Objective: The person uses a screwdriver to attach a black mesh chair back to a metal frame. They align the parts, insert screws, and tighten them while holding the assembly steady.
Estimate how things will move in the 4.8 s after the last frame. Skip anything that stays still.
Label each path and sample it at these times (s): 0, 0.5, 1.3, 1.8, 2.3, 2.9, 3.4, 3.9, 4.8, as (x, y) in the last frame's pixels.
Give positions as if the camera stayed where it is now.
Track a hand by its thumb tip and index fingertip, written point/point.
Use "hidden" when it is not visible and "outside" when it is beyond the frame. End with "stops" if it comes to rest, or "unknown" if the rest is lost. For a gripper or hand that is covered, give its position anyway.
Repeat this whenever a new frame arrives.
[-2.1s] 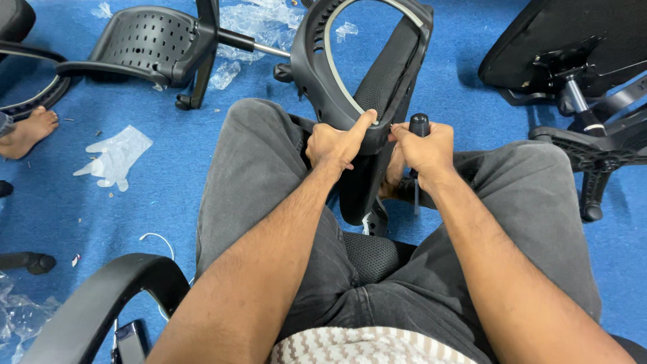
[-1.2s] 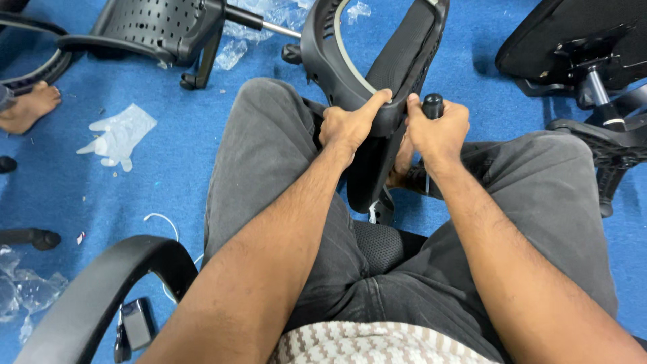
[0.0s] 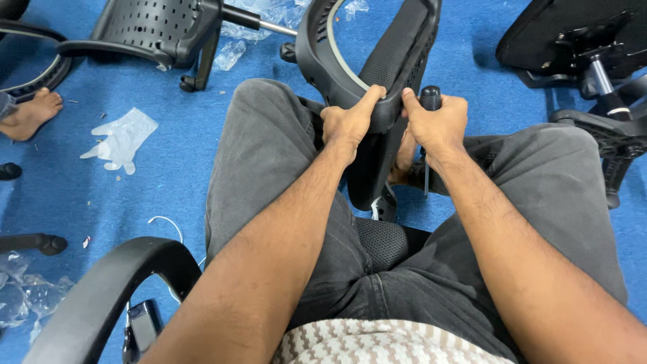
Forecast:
black-handled screwdriver: (430, 123) (428, 126) (420, 122) (419, 138) (477, 99) (474, 88) (475, 89) (464, 102) (466, 99)
left hand: (384, 91)/(337, 117) (379, 91)/(331, 117) (372, 93)/(323, 116) (368, 92)/(328, 114) (361, 91)/(343, 105) (361, 90)/(340, 106) (361, 92)/(341, 105) (359, 92)/(341, 106) (363, 94)/(334, 114)
right hand: (404, 94)/(407, 111) (403, 94)/(405, 112) (395, 94)/(395, 102) (420, 81)/(413, 99) (501, 75)/(495, 88) (513, 65)/(502, 78) (514, 68)/(503, 80) (493, 78)/(493, 91) (508, 76)/(504, 113)

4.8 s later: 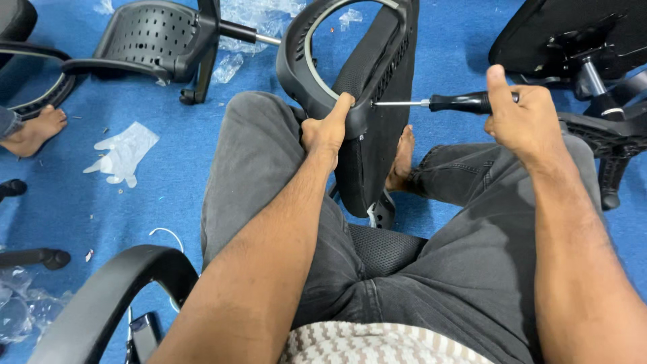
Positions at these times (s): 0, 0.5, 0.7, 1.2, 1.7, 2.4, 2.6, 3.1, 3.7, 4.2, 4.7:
black-handled screwdriver: (453, 103) (452, 96) (452, 101) (451, 98) (453, 98) (449, 90) (441, 103) (442, 98) (442, 108) (445, 109) (444, 113)
left hand: (351, 101)/(326, 122) (352, 94)/(319, 120) (353, 94)/(318, 119) (351, 94)/(320, 121) (351, 94)/(319, 120) (347, 93)/(323, 117) (344, 91)/(328, 112) (345, 95)/(325, 117) (345, 95)/(324, 116) (348, 94)/(315, 122) (355, 87)/(317, 124)
right hand: (491, 80)/(490, 115) (485, 86)/(489, 91) (488, 84)/(493, 111) (486, 86)/(496, 92) (487, 88)/(492, 107) (477, 81)/(485, 97) (483, 87)/(484, 112) (473, 94)/(487, 100) (471, 93)/(478, 114) (453, 118)/(467, 109) (445, 130)/(452, 113)

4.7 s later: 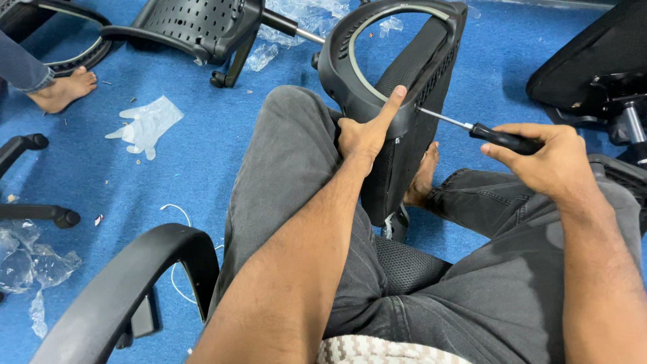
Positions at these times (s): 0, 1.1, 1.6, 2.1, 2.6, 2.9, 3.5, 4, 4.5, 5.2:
black-handled screwdriver: (487, 134) (479, 146) (483, 145) (488, 150) (488, 152) (488, 152) (492, 142) (501, 133) (528, 129) (461, 112)
black chair seat with loop armrest: (404, 99) (408, 99) (409, 97) (419, 99) (421, 100) (420, 99) (417, 98) (416, 97) (424, 104) (427, 99)
left hand: (401, 96)/(350, 127) (414, 117)/(349, 121) (416, 118)/(356, 123) (424, 127)/(360, 123) (425, 130)/(362, 123) (428, 130)/(364, 120) (431, 128)/(357, 124) (428, 120)/(363, 114) (442, 134)/(370, 114) (439, 132)/(354, 101)
right hand: (486, 151)/(495, 135) (474, 159)/(490, 150) (484, 159)/(496, 147) (485, 165)/(497, 162) (483, 165)/(490, 158) (484, 168)/(493, 157) (488, 147)/(488, 140) (493, 149)/(505, 132) (493, 132)/(518, 161) (437, 88)/(438, 119)

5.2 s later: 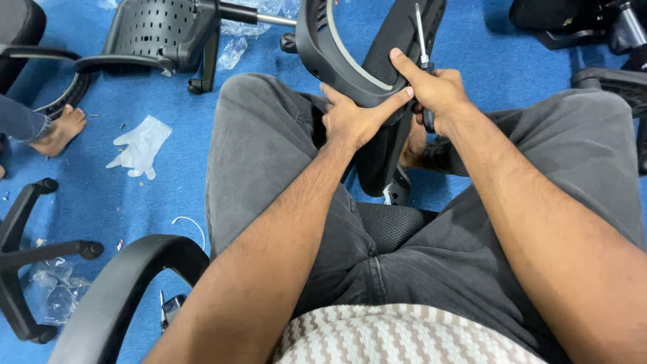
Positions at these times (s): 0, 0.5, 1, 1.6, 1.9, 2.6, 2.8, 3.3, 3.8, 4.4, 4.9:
black-handled screwdriver: (427, 71) (428, 71) (461, 69) (444, 90) (441, 88) (438, 101) (445, 108) (448, 112) (448, 121) (447, 101) (447, 106)
black chair seat with loop armrest: (389, 66) (391, 69) (377, 77) (376, 76) (375, 75) (375, 70) (380, 70) (382, 67) (378, 72) stops
left hand: (406, 96)/(321, 84) (408, 112)/(368, 43) (380, 96)/(345, 42) (376, 97)/(341, 44) (376, 97)/(341, 44) (376, 113)/(342, 60) (380, 124)/(348, 72) (378, 130)/(349, 77) stops
right hand: (395, 52)/(406, 83) (396, 55)/(402, 84) (454, 80)/(454, 82) (451, 106)/(443, 86) (447, 101)/(440, 79) (447, 106)/(455, 100) (454, 121)/(455, 102) (455, 121)/(455, 105) (455, 135)/(458, 120) (459, 110)/(460, 97) (461, 119)/(465, 105)

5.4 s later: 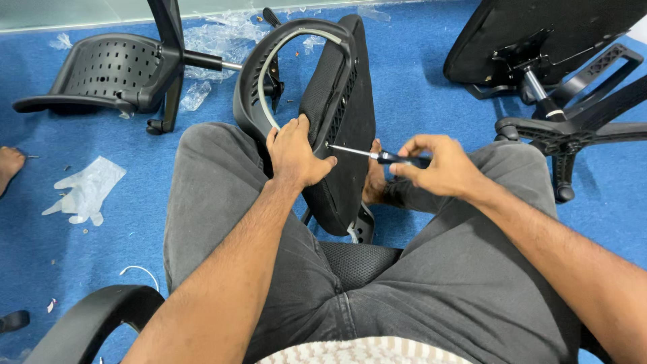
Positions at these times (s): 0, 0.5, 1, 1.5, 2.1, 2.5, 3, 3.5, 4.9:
black-handled screwdriver: (386, 158) (389, 158) (384, 154) (381, 150) (383, 143) (382, 142) (379, 141) (373, 140) (382, 141)
black chair seat with loop armrest: (326, 113) (323, 108) (320, 107) (321, 107) (322, 106) (321, 102) (323, 101) (320, 105) (321, 106)
left hand: (332, 162)/(304, 123) (336, 157)/(303, 113) (329, 154)/(299, 117) (329, 155)/(299, 114) (327, 153)/(298, 116) (327, 151)/(296, 106) (323, 150)/(293, 109) (322, 148)/(292, 110) (328, 150)/(299, 114)
right hand: (392, 166)/(400, 162) (394, 174)/(403, 170) (390, 170)/(398, 160) (390, 161)/(398, 152) (387, 154)/(396, 141) (387, 139)/(392, 152) (389, 135)/(393, 145) (386, 142)/(384, 139) (393, 143)/(396, 142)

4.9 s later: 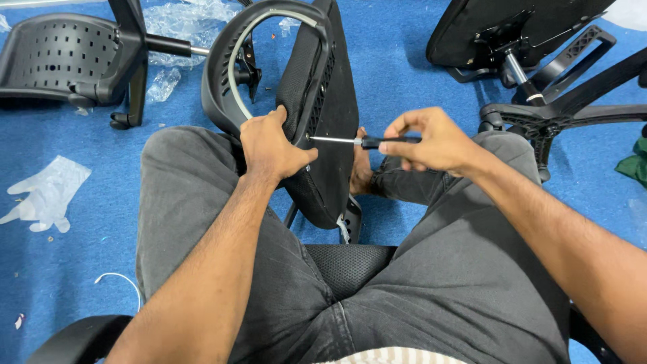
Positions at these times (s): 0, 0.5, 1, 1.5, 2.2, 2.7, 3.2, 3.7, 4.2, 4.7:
black-handled screwdriver: (372, 143) (366, 146) (367, 142) (362, 137) (360, 141) (363, 134) (345, 136) stops
black chair seat with loop armrest: (305, 103) (305, 99) (305, 100) (305, 99) (304, 100) (303, 99) (292, 100) stops
left hand: (314, 151)/(282, 112) (310, 151)/(282, 122) (310, 154)/(281, 123) (312, 151)/(280, 120) (303, 152)/(273, 124) (304, 148)/(274, 119) (295, 153)/(246, 105) (293, 156)/(259, 118) (294, 151)/(258, 118) (293, 151)/(259, 119)
right hand: (383, 145)/(386, 143) (373, 144)/(370, 151) (373, 134)/(377, 144) (381, 145)/(372, 130) (367, 147)/(360, 130) (377, 145)/(374, 132) (362, 152)/(352, 129) (351, 150)/(347, 133) (360, 139)/(358, 141) (353, 139)/(354, 139)

